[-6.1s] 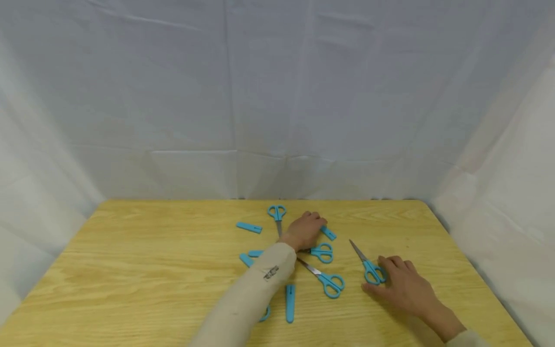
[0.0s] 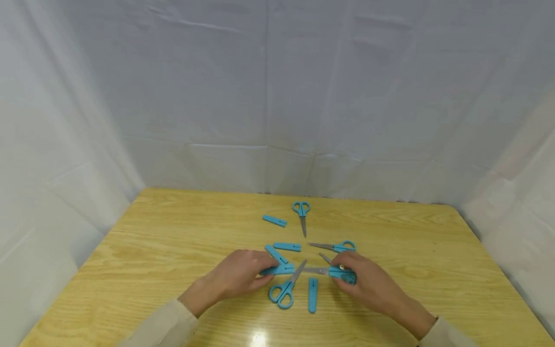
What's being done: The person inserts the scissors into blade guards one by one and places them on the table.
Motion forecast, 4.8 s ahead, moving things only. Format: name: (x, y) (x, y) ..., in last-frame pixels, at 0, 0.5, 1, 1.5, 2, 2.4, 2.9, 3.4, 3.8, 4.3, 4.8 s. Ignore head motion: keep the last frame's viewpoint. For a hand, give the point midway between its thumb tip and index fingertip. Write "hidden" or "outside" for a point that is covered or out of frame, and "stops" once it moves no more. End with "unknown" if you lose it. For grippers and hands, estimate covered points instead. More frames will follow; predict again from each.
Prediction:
blue-handled scissors: (333, 273) (330, 276) (326, 278) (321, 278) (315, 279) (315, 279) (313, 279) (311, 280) (310, 278) (310, 282) (312, 284)
blue plastic blade guard: (278, 270) (278, 274) (282, 278) (285, 279) (287, 280) (289, 280) (291, 279) stops
left hand: (270, 269) (268, 275) (271, 279) (274, 280) (277, 279) (277, 278) (277, 281) (275, 282) (276, 282) (279, 282) (281, 280)
right hand: (322, 270) (320, 275) (317, 276) (312, 276) (307, 277) (306, 277) (304, 277) (301, 277) (298, 276) (300, 279) (302, 286)

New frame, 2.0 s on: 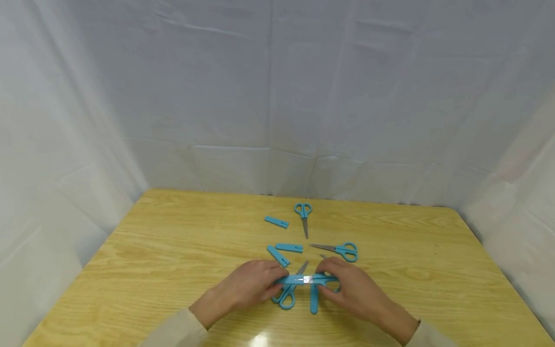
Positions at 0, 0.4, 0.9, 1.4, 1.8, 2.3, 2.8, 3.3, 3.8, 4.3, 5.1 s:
blue-handled scissors: (317, 280) (316, 279) (314, 279) (312, 280) (311, 278) (312, 282) (313, 285) (324, 273) (350, 258) (379, 252) (397, 256)
blue plastic blade guard: (289, 280) (290, 280) (292, 279) (293, 280) (294, 278) (295, 280) (295, 282) (303, 268) (330, 250) (359, 239) (380, 243)
left hand: (278, 279) (278, 278) (279, 281) (277, 282) (277, 282) (281, 282) (282, 279) (286, 266) (286, 258) (297, 261) (310, 264)
right hand: (308, 277) (307, 277) (305, 277) (302, 277) (299, 276) (302, 279) (303, 286) (318, 275) (342, 260) (366, 251) (384, 257)

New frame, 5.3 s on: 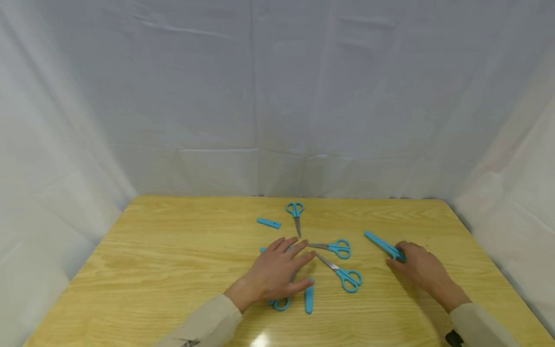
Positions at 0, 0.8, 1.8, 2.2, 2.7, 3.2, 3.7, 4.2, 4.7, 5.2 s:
right hand: (380, 253) (379, 254) (379, 255) (379, 254) (378, 255) (373, 252) (353, 256) (337, 266) (332, 274) (333, 276)

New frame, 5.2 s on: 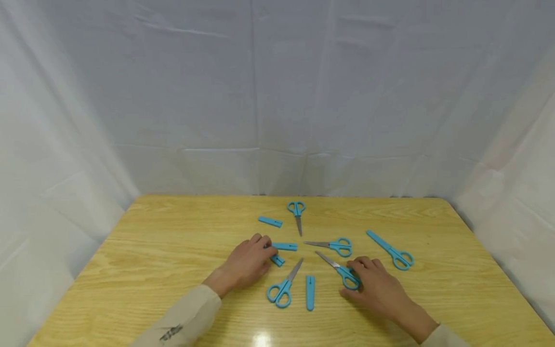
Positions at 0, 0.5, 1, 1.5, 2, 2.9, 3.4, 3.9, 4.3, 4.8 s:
blue-handled scissors: (341, 270) (341, 270) (342, 269) (341, 268) (340, 269) (351, 262) (353, 261) (348, 261) (336, 262) (327, 265)
right hand: (334, 274) (336, 274) (336, 273) (336, 272) (337, 272) (344, 266) (344, 262) (338, 260) (326, 260) (317, 264)

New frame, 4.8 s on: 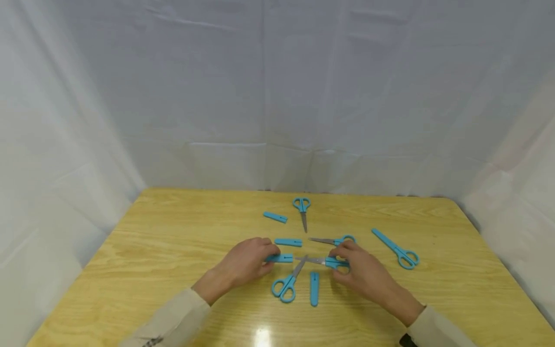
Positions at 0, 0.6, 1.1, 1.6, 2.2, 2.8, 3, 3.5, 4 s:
blue-handled scissors: (331, 262) (328, 265) (321, 265) (317, 266) stops
blue plastic blade guard: (279, 258) (279, 262) (284, 265) (288, 265) (291, 267) stops
left hand: (270, 258) (270, 260) (275, 264) (279, 265) stops
right hand: (321, 260) (320, 262) (313, 263) (309, 264) (310, 263) (309, 263) stops

